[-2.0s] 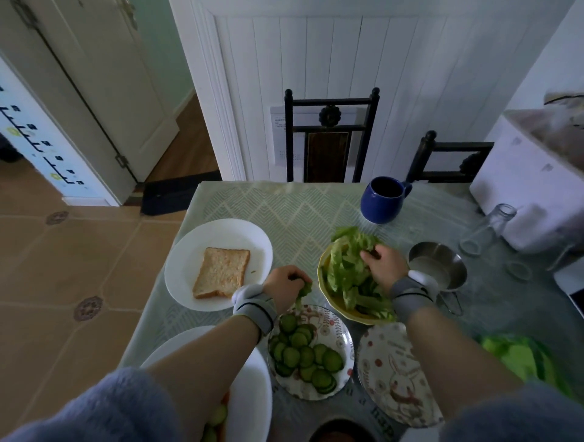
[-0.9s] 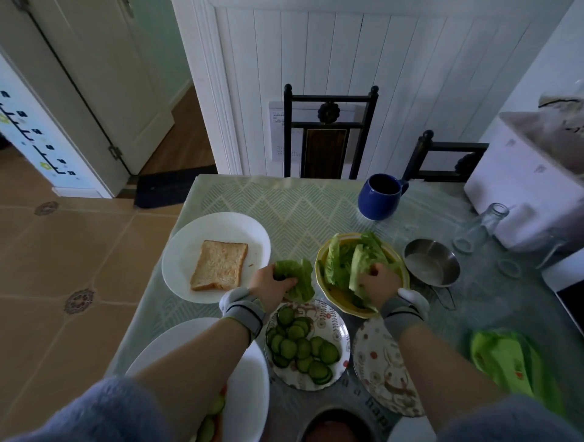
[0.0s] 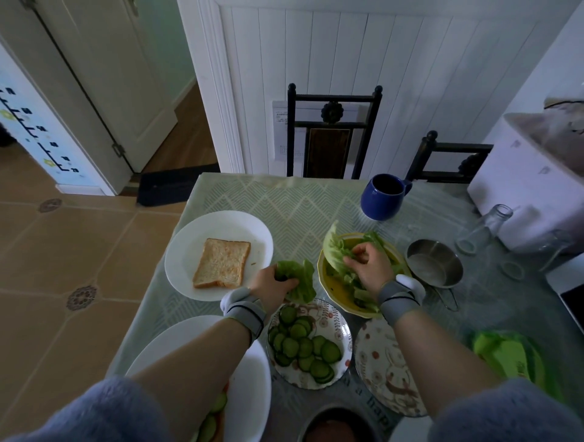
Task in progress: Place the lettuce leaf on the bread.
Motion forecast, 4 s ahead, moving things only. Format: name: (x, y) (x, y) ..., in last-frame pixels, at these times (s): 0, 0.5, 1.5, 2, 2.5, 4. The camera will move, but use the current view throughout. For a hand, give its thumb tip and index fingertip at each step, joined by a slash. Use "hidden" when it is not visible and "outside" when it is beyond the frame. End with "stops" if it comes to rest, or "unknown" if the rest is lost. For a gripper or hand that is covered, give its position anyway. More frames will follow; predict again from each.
dark green lettuce leaf: (297, 278) (302, 280) (303, 282) (301, 285) (293, 290) (220, 295)
pale green lettuce leaf: hidden hidden (360, 300) (354, 301) (356, 299) (282, 296)
left hand: (298, 281)/(294, 274) (304, 283)/(301, 277) (305, 285)/(301, 279) (303, 289)/(300, 281) (295, 293)/(294, 284) (220, 299)/(218, 290)
right hand: (342, 259)/(347, 252) (383, 293)/(379, 270) (391, 244)/(376, 253) (362, 297)/(369, 305) (363, 302)/(362, 307) (296, 278)/(292, 285)

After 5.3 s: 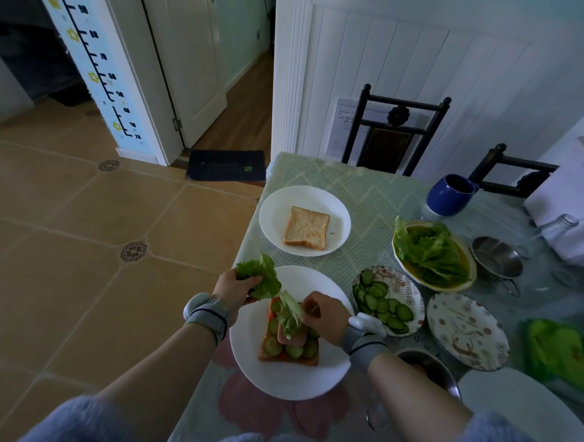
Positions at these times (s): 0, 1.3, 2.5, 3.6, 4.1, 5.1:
dark green lettuce leaf: (260, 275) (262, 299) (273, 313) (351, 297) (380, 268) (305, 314)
pale green lettuce leaf: (290, 314) (296, 326) (292, 342) stops
left hand: (260, 278)/(256, 273) (259, 291)/(259, 288) (269, 302)/(267, 311) (357, 296)/(355, 270) (357, 265)/(360, 259) (305, 300)/(305, 294)
right hand: (298, 310)/(303, 304) (302, 336)/(305, 328) (286, 326)/(291, 321) (355, 285)/(351, 289) (392, 259)/(390, 262) (306, 300)/(310, 301)

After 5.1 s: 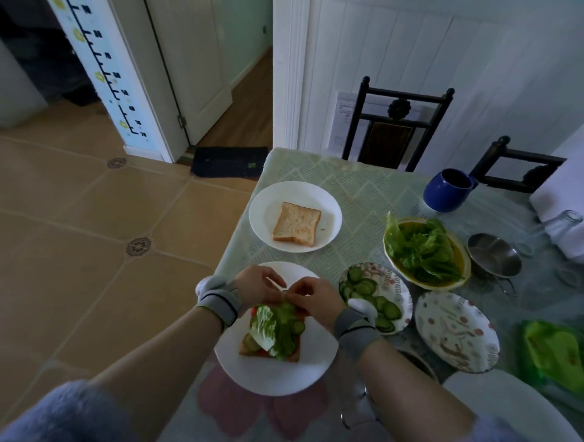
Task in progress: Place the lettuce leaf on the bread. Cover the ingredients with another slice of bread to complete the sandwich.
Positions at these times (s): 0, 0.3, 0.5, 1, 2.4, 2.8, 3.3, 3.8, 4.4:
dark green lettuce leaf: (286, 310) (277, 317) (275, 315) (280, 315) (280, 315) (280, 315) hidden hidden hidden
plain slice of bread: (297, 224) (297, 224) (297, 224) (297, 224) (293, 223) (282, 285) (277, 324) stops
left hand: (284, 296)/(284, 290) (272, 311)/(270, 305) (268, 308)/(264, 305) (267, 252)/(268, 257) (273, 213)/(265, 216) (268, 274)/(263, 276) (264, 318)/(251, 300) (273, 332)/(274, 285) (267, 314)/(264, 275)
right hand: (286, 296)/(290, 297) (276, 305)/(279, 304) (283, 303)/(285, 302) (305, 257)/(304, 263) (302, 218)/(299, 220) (300, 267)/(296, 271) (295, 304)/(302, 310) (296, 307)/(304, 311) (305, 300)/(309, 307)

